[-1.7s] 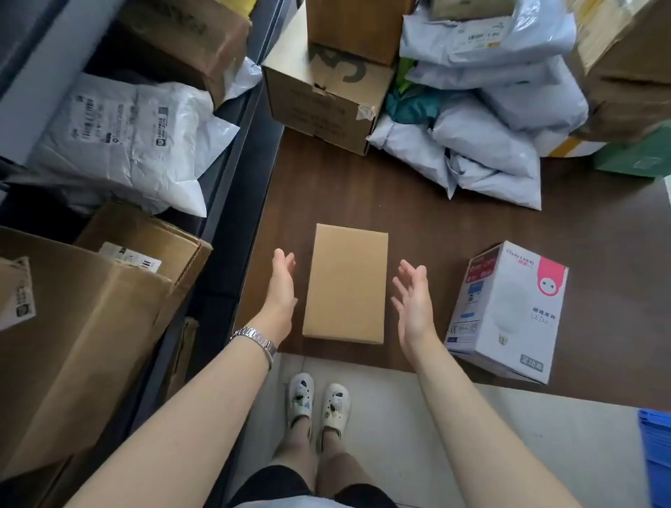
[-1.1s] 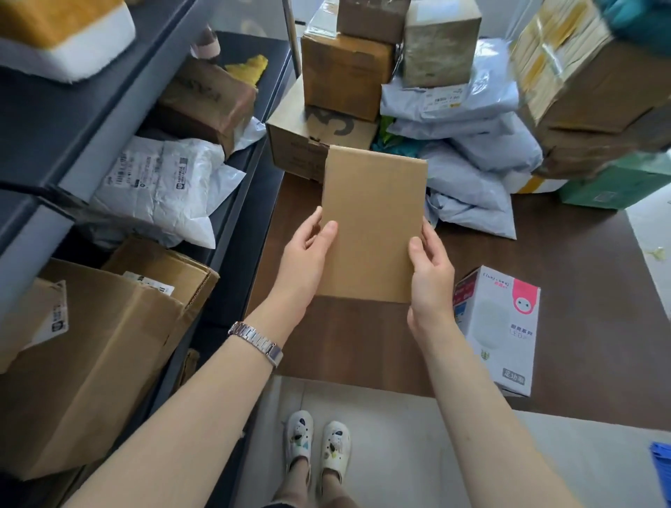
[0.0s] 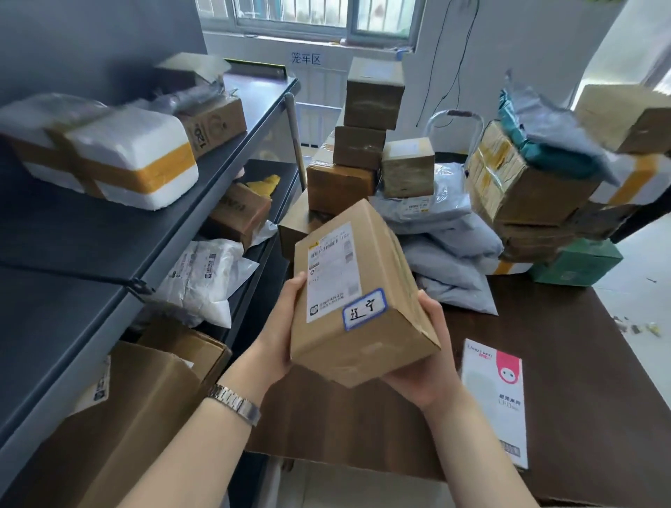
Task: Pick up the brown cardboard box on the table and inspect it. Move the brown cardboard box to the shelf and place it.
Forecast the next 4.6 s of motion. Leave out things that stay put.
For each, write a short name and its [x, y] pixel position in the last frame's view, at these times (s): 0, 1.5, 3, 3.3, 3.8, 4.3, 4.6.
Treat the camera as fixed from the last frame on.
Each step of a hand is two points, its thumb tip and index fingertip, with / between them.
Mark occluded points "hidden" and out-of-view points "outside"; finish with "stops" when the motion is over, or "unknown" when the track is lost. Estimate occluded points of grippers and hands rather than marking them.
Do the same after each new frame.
brown cardboard box with blue-bordered sticker: [359, 293] [364, 157] hidden hidden hidden hidden hidden
left hand: [307, 272]/[337, 284] [300, 151]/[304, 119] unknown
right hand: [409, 292]/[369, 289] [427, 173]/[424, 145] unknown

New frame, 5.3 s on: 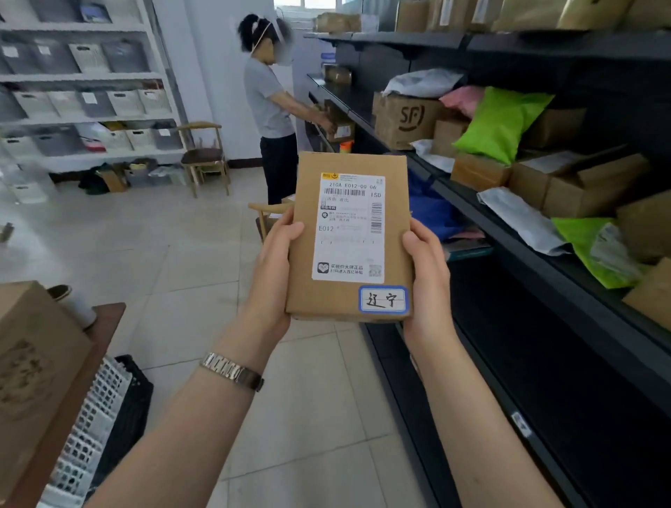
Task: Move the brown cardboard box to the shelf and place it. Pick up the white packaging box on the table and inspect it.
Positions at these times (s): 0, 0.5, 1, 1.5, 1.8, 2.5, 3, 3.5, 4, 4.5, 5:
brown cardboard box with blue-bordered sticker: [349, 236] [405, 226] [467, 318] [476, 284] [490, 280] [480, 260] hidden hidden hidden hidden hidden
left hand: [300, 227]/[305, 205] [378, 211]/[392, 201] [453, 303]/[458, 302] [471, 272]/[478, 279] [493, 271]/[497, 276] [541, 328]/[561, 351] unknown
right hand: [401, 237]/[399, 221] [440, 235]/[446, 225] [492, 344]/[502, 345] [502, 305]/[505, 306] [527, 299]/[528, 306] [576, 389]/[579, 389] unknown

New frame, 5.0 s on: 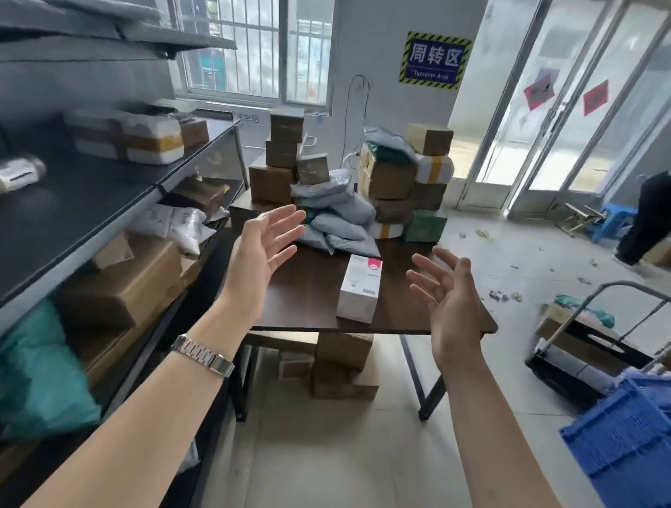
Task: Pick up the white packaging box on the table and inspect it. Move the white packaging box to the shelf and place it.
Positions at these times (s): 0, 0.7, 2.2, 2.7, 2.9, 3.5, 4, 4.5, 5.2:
white and pink LED bulb box: [360, 288] [360, 288] [376, 211] [380, 201] [380, 200] [364, 191] [364, 177] [379, 128] [351, 76]
left hand: [264, 216]/[298, 207] [331, 205]/[342, 203] [357, 206]/[364, 219] [363, 187]/[365, 206] [363, 188]/[368, 199] [341, 175]/[352, 184] [355, 158]/[350, 162] [360, 119]/[359, 115] [331, 76]/[333, 65]
right hand: [459, 258]/[432, 247] [417, 219]/[405, 216] [396, 210]/[384, 213] [402, 206]/[392, 211] [394, 205]/[387, 205] [382, 189]/[380, 191] [386, 175]/[376, 179] [392, 131]/[387, 140] [373, 74]/[354, 77]

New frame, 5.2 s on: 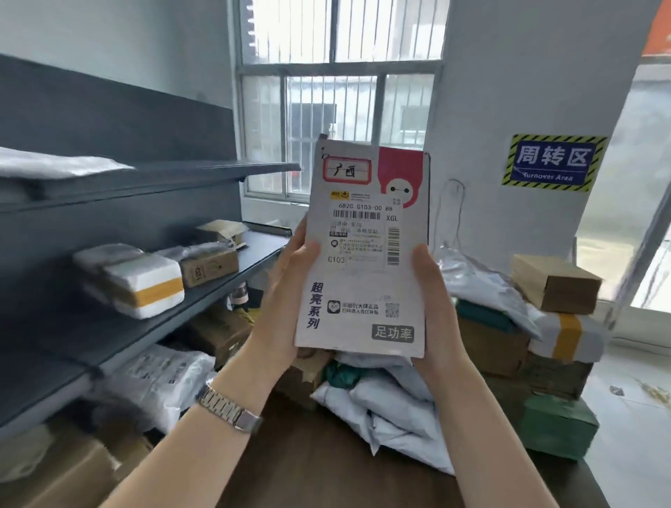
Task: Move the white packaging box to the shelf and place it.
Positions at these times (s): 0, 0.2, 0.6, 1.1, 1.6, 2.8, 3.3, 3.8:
white and pink LED bulb box: [365, 247] [308, 259] hidden hidden hidden hidden hidden hidden
left hand: [319, 250]/[335, 225] [248, 264]/[262, 225] unknown
right hand: [410, 248]/[383, 239] [376, 253]/[331, 238] unknown

